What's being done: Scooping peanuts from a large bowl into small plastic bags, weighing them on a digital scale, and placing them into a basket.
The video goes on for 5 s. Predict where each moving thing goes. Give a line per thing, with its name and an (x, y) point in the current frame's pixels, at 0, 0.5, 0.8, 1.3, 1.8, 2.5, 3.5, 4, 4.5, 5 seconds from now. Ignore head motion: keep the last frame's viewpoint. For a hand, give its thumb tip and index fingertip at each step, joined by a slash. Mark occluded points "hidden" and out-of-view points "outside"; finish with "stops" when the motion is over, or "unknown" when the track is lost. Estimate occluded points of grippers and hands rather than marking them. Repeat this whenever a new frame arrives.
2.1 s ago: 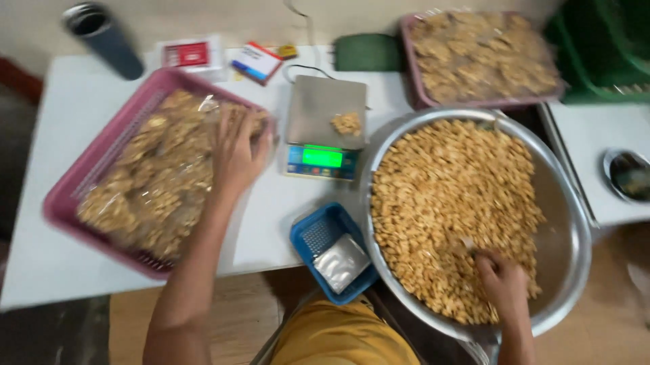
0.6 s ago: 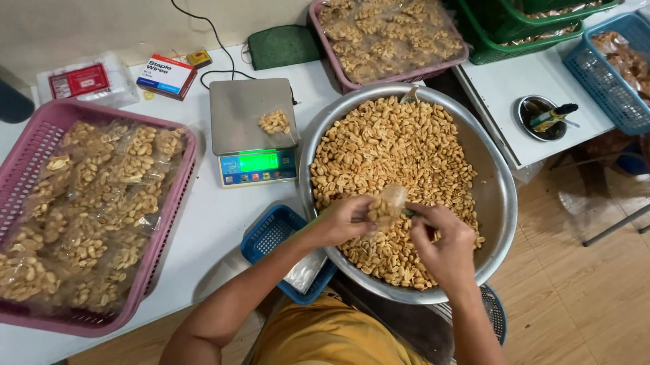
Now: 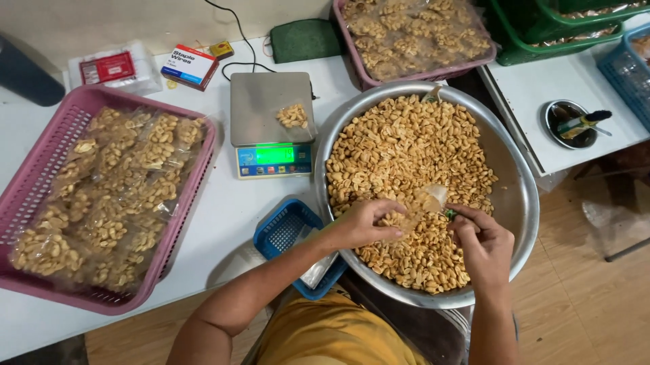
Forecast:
small clear scoop with green handle: (435, 200) (437, 208) (427, 216) (430, 220) (446, 193) (412, 214) (447, 182) (422, 208) (417, 213) (441, 194)
small clear peanut bag: (294, 117) (294, 117) (294, 117) (138, 90) hidden hidden hidden hidden hidden hidden
small clear peanut bag: (404, 216) (313, 125) (249, 111) (249, 111) (249, 111) (249, 111) (249, 111) (249, 111) (219, 121) hidden
small clear peanut bag: hidden hidden hidden hidden hidden (307, 218) (399, 211) (302, 121) (296, 120) (296, 120)
left hand: (401, 229)/(406, 209) (319, 122)/(323, 123) (281, 127)/(287, 117) (144, 91)/(148, 91) (314, 253)/(300, 239) (305, 212)/(305, 200) (401, 219)/(406, 201) (301, 127)/(302, 120) (189, 99)/(192, 97) (236, 152)/(233, 161)
right hand: (459, 219)/(451, 206) (460, 225)/(448, 219) (444, 228)/(435, 220) (449, 230)/(442, 223) (446, 202)/(448, 203) (434, 219)/(425, 217) (457, 210)/(453, 199) (434, 225)/(428, 216) (432, 226)/(427, 219) (448, 201)/(448, 200)

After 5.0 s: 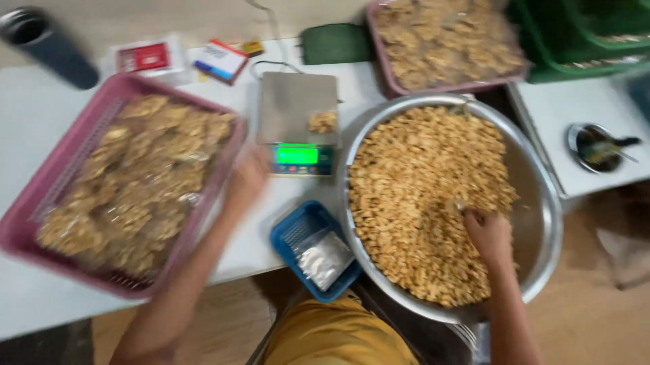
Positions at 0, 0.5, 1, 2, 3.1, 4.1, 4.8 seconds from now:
small clear scoop with green handle: (460, 208) (429, 229) (436, 219) (456, 220) (449, 229) (422, 229) (441, 209)
small clear peanut bag: (322, 123) (322, 123) (322, 123) (322, 123) (136, 104) hidden hidden
small clear peanut bag: hidden hidden (385, 216) (391, 189) (288, 112) stops
small clear peanut bag: hidden hidden hidden hidden hidden (345, 231) (416, 221)
left hand: (263, 150)/(259, 159) (321, 233)/(318, 234) (387, 225)/(381, 224) (395, 177)/(396, 177) (159, 106)/(150, 101) (348, 220)/(353, 219) (411, 238)/(420, 211)
right hand: (467, 216)/(467, 215) (444, 238)/(436, 235) (463, 230)/(450, 223) (470, 240)/(464, 229) (462, 242)/(455, 235) (449, 237)/(438, 235) (458, 239)/(451, 225)

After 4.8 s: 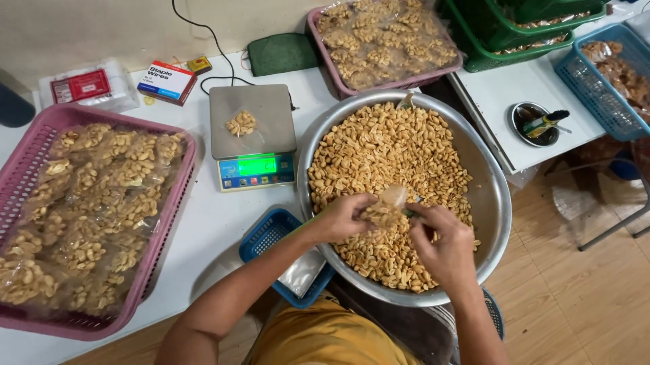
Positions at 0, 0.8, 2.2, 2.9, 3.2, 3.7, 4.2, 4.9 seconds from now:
small clear scoop with green handle: (395, 198) (406, 214) (398, 229) (394, 227) (405, 225) (449, 203) (383, 227) (397, 201)
small clear peanut bag: (241, 125) (241, 125) (382, 261) (353, 243) (135, 142) hidden hidden hidden
small clear peanut bag: (379, 214) (283, 123) stops
small clear peanut bag: hidden hidden hidden hidden hidden hidden (308, 241) (382, 216)
left hand: (374, 231)/(380, 204) (260, 149)/(269, 124) (377, 253)/(390, 243) (345, 220)/(351, 223) (155, 167)/(151, 141) (297, 254)/(285, 237) (312, 229)/(316, 227) (382, 234)/(384, 215)
right hand: (414, 224)/(406, 212) (429, 227)/(419, 220) (417, 232)/(405, 226) (416, 234)/(408, 228) (427, 232)/(421, 227) (444, 214)/(448, 220) (409, 225)/(401, 229) (416, 225)/(409, 213)

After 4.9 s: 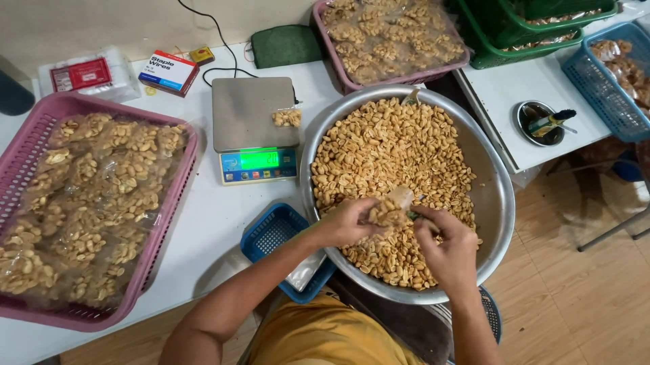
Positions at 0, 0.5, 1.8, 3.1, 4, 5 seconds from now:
small clear scoop with green handle: (401, 200) (427, 205) (403, 222) (414, 197) (394, 210) (433, 200)
small clear peanut bag: (286, 119) (286, 119) (375, 226) hidden hidden hidden
small clear peanut bag: (385, 214) (346, 180) (237, 114) stops
small clear peanut bag: hidden hidden hidden hidden (351, 216) (376, 201)
left hand: (385, 232)/(387, 213) (351, 173)/(353, 174) (369, 211)/(379, 213) (242, 202)/(224, 185) (359, 224)/(354, 222) (370, 194)/(372, 193)
right hand: (419, 224)/(413, 212) (449, 219)/(440, 213) (423, 235)/(414, 229) (429, 204)/(429, 210) (425, 213)/(415, 208) (454, 217)/(445, 209)

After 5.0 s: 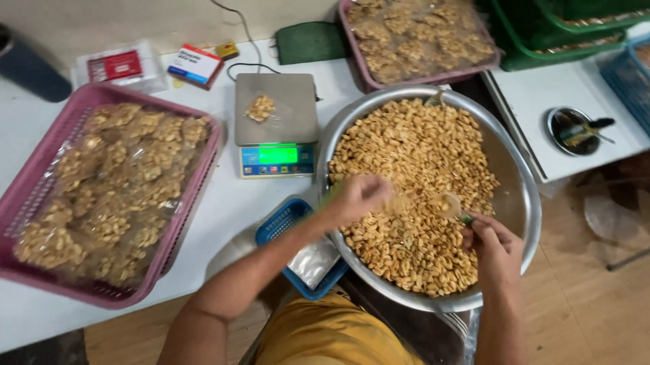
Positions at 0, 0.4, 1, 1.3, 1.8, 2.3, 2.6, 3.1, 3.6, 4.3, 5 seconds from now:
small clear scoop with green handle: (452, 206) (425, 229) (428, 226) (428, 210) (407, 218) (411, 209) (407, 204) (433, 202) (434, 216) (414, 224) (435, 231)
small clear peanut bag: (261, 107) (261, 107) (106, 87) (121, 115) hidden hidden hidden hidden hidden hidden hidden
small clear peanut bag: (393, 203) (305, 117) (304, 115) (304, 115) (304, 115) (304, 115) (304, 115) (304, 115) (276, 118) (228, 122) hidden
small clear peanut bag: hidden hidden hidden hidden hidden (370, 215) (388, 217) (404, 219) (321, 124) (267, 110) (267, 110)
left hand: (387, 196)/(389, 195) (294, 130)/(299, 122) (111, 90)/(111, 78) (163, 133)/(153, 118) (302, 233)/(302, 235) (372, 225)/(368, 221) (388, 227)/(392, 210) (397, 234)/(404, 209) (327, 121)/(329, 120) (212, 124)/(215, 120) (310, 245)/(302, 245)
right hand: (474, 225)/(465, 215) (445, 240)/(435, 232) (451, 235)/(445, 231) (445, 216)/(447, 231) (423, 225)/(416, 220) (441, 220)/(430, 212) (429, 226)/(423, 213) (458, 227)/(448, 210) (460, 232)/(450, 228) (436, 239)/(427, 229) (442, 246)/(446, 248)

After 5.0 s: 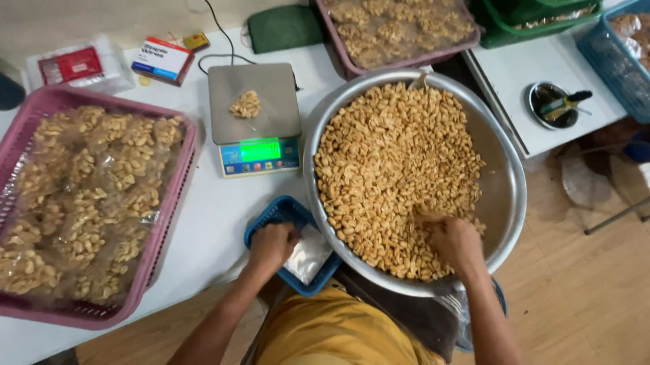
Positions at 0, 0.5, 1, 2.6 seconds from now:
small clear scoop with green handle: (425, 217) (397, 213) (401, 195) (404, 203)
small clear peanut bag: (245, 105) (245, 105) (245, 105) (315, 182)
small clear peanut bag: hidden (334, 218) (386, 208) (276, 108)
left hand: (301, 241)/(293, 241) (341, 217)/(339, 218) (383, 220)/(386, 200) (301, 169)/(308, 160)
right hand: (433, 231)/(436, 233) (424, 218)/(415, 219) (424, 218)/(415, 206) (429, 217)/(420, 206)

